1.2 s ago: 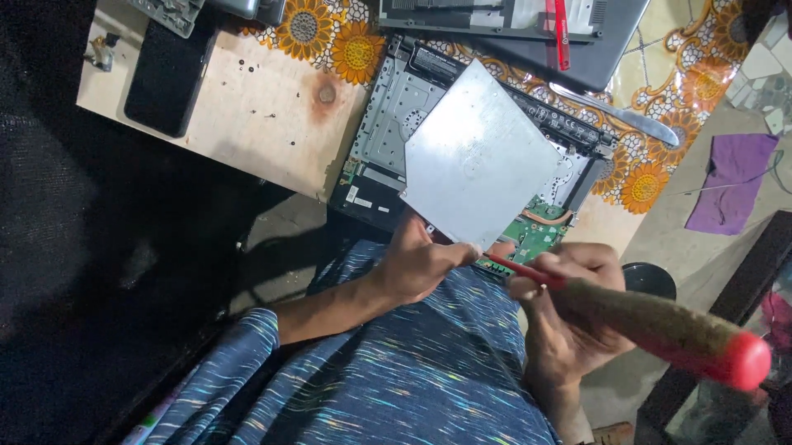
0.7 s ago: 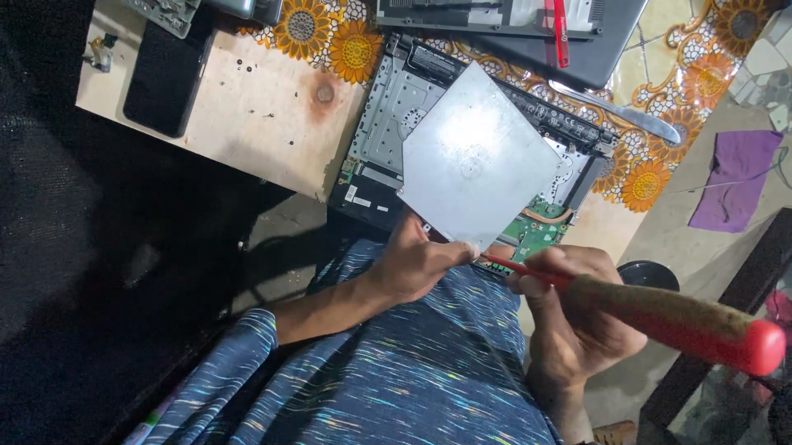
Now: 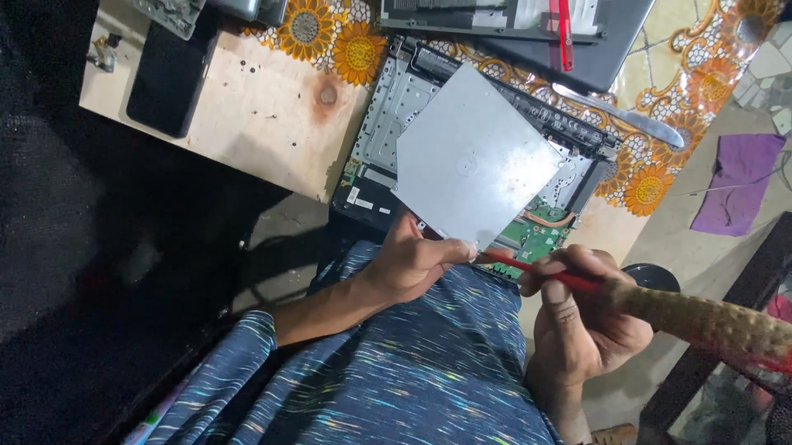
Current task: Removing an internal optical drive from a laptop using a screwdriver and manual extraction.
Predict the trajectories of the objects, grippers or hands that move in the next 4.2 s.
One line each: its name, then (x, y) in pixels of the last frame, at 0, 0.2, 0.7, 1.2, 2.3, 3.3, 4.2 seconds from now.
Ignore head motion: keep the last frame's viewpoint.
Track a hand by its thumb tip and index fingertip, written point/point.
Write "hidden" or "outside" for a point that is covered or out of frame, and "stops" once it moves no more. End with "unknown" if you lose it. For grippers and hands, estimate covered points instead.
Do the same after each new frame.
silver optical drive: (474, 158) (472, 151) (436, 135) (448, 129) (465, 144) (462, 152) (450, 154)
red screwdriver with tan grip: (637, 303) (640, 289) (605, 242) (582, 198) (633, 262) (601, 271) (621, 312)
left hand: (472, 246)/(476, 199) (469, 242)/(476, 202) (444, 226)/(442, 187) (451, 212)/(449, 179) (463, 206)/(460, 163) (457, 219)/(458, 199) (450, 233)/(468, 226)
right hand: (555, 282)/(577, 252) (558, 274)/(581, 242) (540, 243)/(558, 209) (524, 203)/(541, 177) (571, 239)/(602, 238) (555, 254)/(567, 248) (561, 275)/(594, 279)

